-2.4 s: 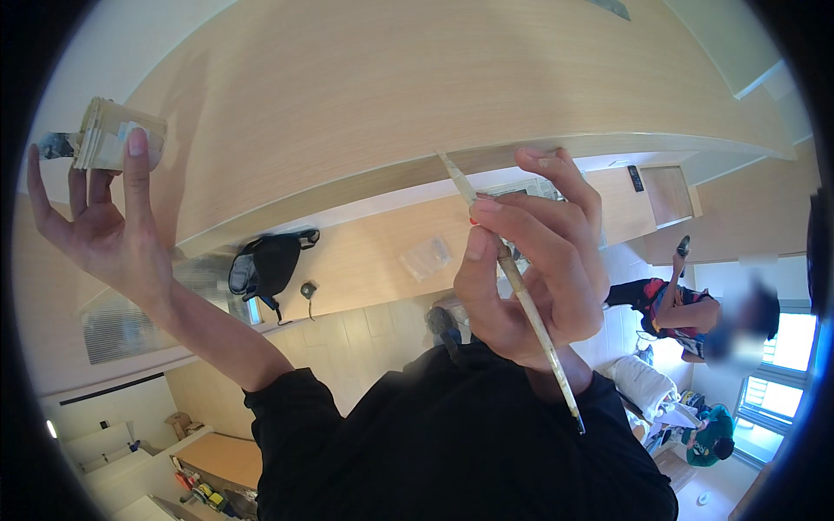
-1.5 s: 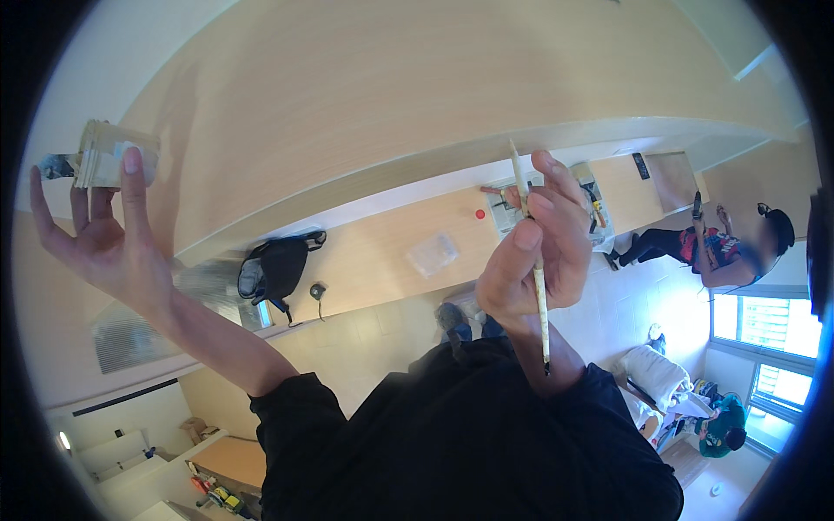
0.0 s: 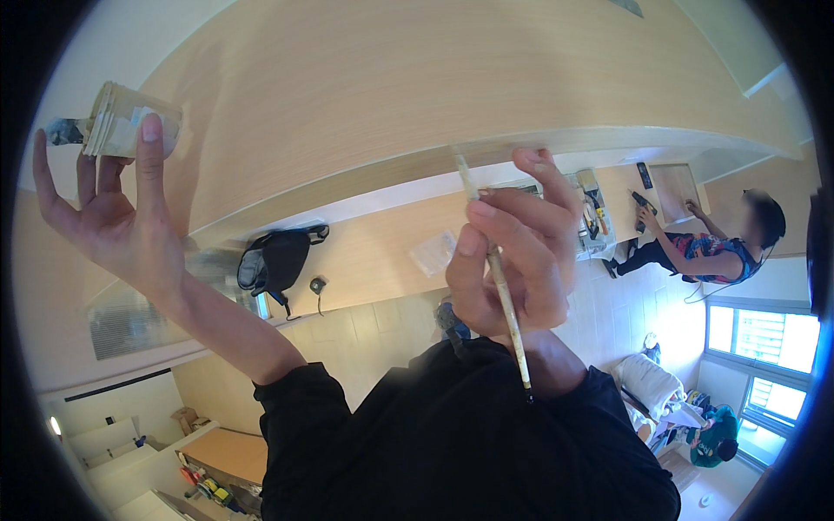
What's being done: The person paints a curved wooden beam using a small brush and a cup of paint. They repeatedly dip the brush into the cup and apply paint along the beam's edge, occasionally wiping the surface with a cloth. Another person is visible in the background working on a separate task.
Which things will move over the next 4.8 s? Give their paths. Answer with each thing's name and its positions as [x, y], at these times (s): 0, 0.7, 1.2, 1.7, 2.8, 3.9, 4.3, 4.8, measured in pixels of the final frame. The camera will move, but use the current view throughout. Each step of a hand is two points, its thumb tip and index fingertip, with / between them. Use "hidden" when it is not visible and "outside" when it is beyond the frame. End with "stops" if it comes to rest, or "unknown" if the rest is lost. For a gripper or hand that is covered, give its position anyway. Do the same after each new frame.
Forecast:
thin paintbrush: [498, 271] [471, 269] [458, 271] [504, 260] [562, 257] [612, 249] [623, 248] [635, 244]
left hand: [159, 117]/[54, 134] [169, 110]/[62, 120] [168, 109]/[62, 121] [165, 109]/[60, 123] [161, 112]/[64, 122] [159, 111]/[69, 116] stops
right hand: [460, 223]/[460, 211] [440, 224]/[429, 208] [423, 227]/[409, 211] [477, 206]/[485, 182] [531, 189]/[554, 169] [586, 179]/[612, 163] [598, 175]/[625, 161] [622, 175]/[642, 161]

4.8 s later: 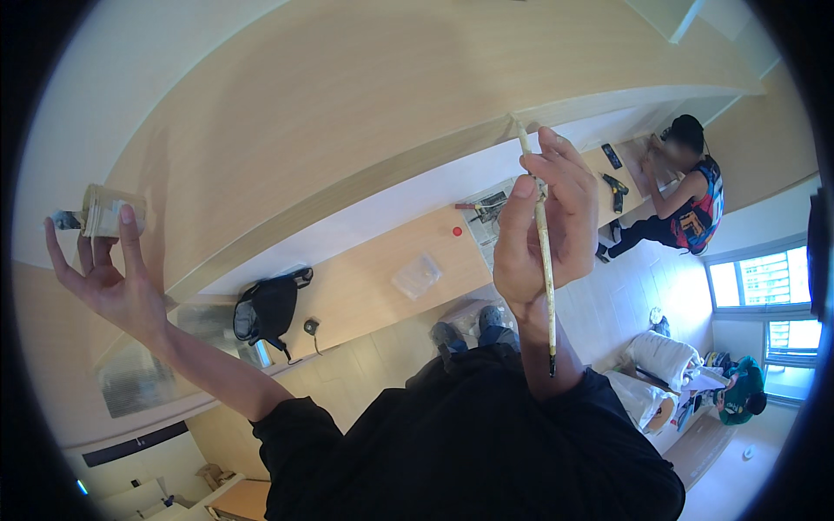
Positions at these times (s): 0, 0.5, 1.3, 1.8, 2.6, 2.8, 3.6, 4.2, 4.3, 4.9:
thin paintbrush: [543, 241] [529, 245] [554, 229] [544, 233] [497, 254] [501, 270] [360, 319] [341, 324] [344, 324] [351, 320]
stacked paper paint cup with stirrer: [112, 214] [113, 213] [115, 212] [114, 212] [114, 212] [113, 214] [129, 202] [127, 207] [125, 210] [135, 198]
left hand: [127, 207]/[60, 215] [127, 206]/[60, 214] [128, 208]/[65, 210] [128, 209]/[63, 211] [129, 209]/[62, 212] [134, 207]/[64, 209] [146, 197]/[79, 185] [149, 203]/[81, 179] [148, 203]/[78, 180] [153, 199]/[92, 173]
right hand: [517, 174]/[530, 155] [501, 179]/[515, 159] [528, 161]/[543, 143] [517, 168]/[533, 147] [474, 194]/[477, 174] [463, 218]/[474, 196] [321, 279]/[301, 268] [326, 283]/[302, 265] [328, 280]/[307, 259] [338, 275]/[311, 259]

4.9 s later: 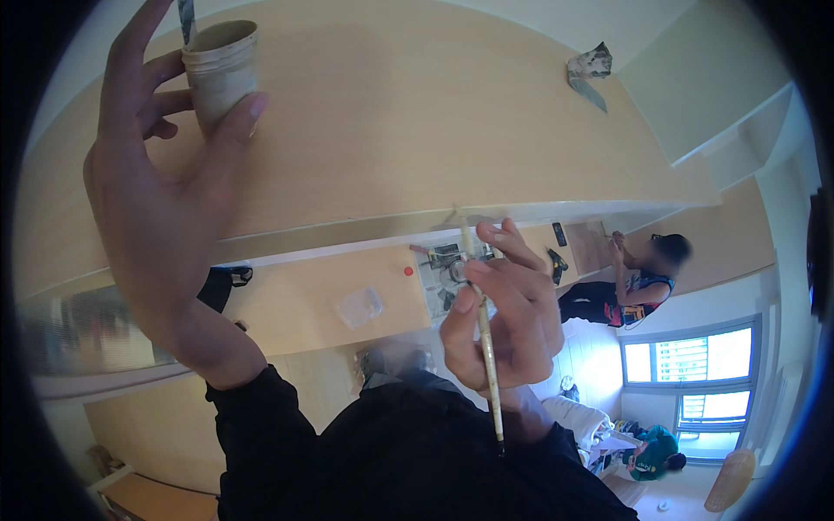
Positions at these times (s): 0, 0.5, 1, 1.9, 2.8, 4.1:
thin paintbrush: [485, 330] [479, 326] [469, 334] [529, 296] [445, 329] [461, 366]
stacked paper paint cup with stirrer: [224, 77] [221, 79] [217, 81] [220, 80] [221, 79] [204, 98]
left hand: [240, 98]/outside [236, 98]/outside [240, 93]/outside [234, 94]/outside [243, 98]/outside [237, 115]/outside
right hand: [458, 285]/[466, 263] [455, 283]/[465, 261] [450, 291]/[454, 270] [520, 261]/[537, 237] [419, 295]/[426, 269] [435, 305]/[437, 275]

